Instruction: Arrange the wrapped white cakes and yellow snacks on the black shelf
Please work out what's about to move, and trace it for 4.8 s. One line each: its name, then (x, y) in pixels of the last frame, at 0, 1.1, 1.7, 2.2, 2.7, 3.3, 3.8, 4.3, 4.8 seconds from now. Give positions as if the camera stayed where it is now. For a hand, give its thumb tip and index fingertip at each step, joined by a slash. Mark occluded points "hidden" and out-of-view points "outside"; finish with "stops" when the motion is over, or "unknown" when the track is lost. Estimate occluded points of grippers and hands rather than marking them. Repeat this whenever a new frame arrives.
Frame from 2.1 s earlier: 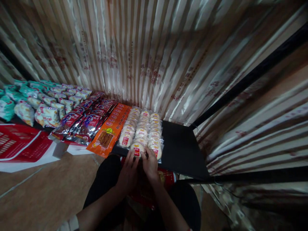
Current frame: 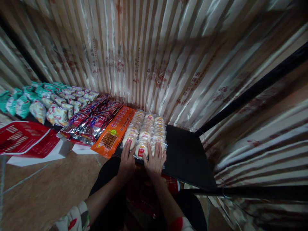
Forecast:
left hand: (133, 157)/(136, 149) (138, 148)/(135, 137) (138, 149)/(135, 137) (138, 148)/(136, 137) (136, 138)/(133, 131) (140, 143)/(139, 133) (150, 150)/(151, 140) (150, 147)/(151, 138) (150, 147)/(150, 140)
right hand: (144, 154)/(148, 144) (144, 151)/(148, 142) (149, 157)/(157, 147) (145, 153)/(149, 143) (145, 153)/(148, 143) (145, 153)/(148, 143) (155, 153)/(156, 144) (152, 140)/(153, 132) (143, 130)/(144, 125)

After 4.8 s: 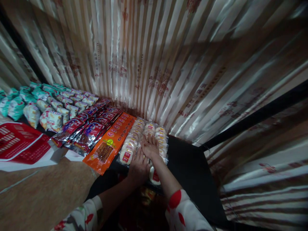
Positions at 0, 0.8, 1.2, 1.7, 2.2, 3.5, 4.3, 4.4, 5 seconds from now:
left hand: (149, 164)/(150, 155) (140, 168)/(140, 156) (139, 166)/(137, 154) (138, 165)/(136, 152) (138, 167)/(135, 153) (144, 174)/(144, 165) (144, 172)/(145, 162) stops
right hand: (142, 142)/(144, 136) (130, 139)/(134, 132) (129, 136)/(134, 129) (129, 134)/(132, 128) (147, 145)/(148, 137) (136, 144)/(141, 138) (140, 141)/(144, 135) stops

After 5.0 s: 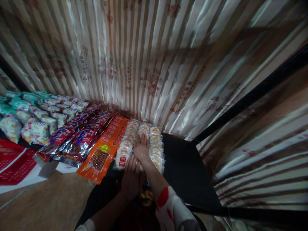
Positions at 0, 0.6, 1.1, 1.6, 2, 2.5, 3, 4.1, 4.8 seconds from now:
left hand: (142, 173)/(142, 162) (140, 179)/(139, 166) (136, 181)/(138, 171) (140, 192)/(145, 181) (156, 192)/(160, 180) (155, 190)/(160, 179) (155, 190)/(160, 178) (153, 192)/(157, 180) (133, 183)/(135, 171)
right hand: (135, 142)/(139, 135) (161, 175)/(162, 163) (157, 187)/(158, 174) (154, 180)/(158, 167) (156, 156)/(157, 147) (150, 148)/(155, 142) (150, 142)/(153, 137) (172, 182)/(168, 171) (139, 188)/(136, 176)

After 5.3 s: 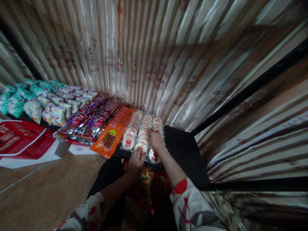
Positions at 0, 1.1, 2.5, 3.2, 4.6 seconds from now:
left hand: (143, 158)/(146, 153) (146, 156)/(148, 152) (147, 168)/(151, 162) (151, 159)/(151, 147) (145, 160)/(146, 149)
right hand: (150, 135)/(148, 135) (148, 132)/(147, 133) (157, 160)/(158, 151) (158, 146)/(162, 140) (155, 152)/(155, 144)

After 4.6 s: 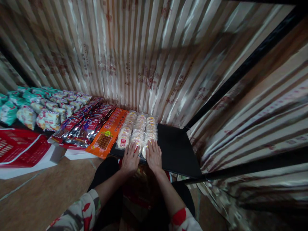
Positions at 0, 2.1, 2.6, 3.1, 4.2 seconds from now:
left hand: (139, 157)/(140, 147) (141, 182)/(142, 176) (143, 171)/(145, 166) (137, 170)/(141, 169) unknown
right hand: (148, 149)/(149, 141) (155, 187)/(152, 183) (150, 186)/(147, 185) (151, 182)/(148, 178) (165, 180)/(161, 176)

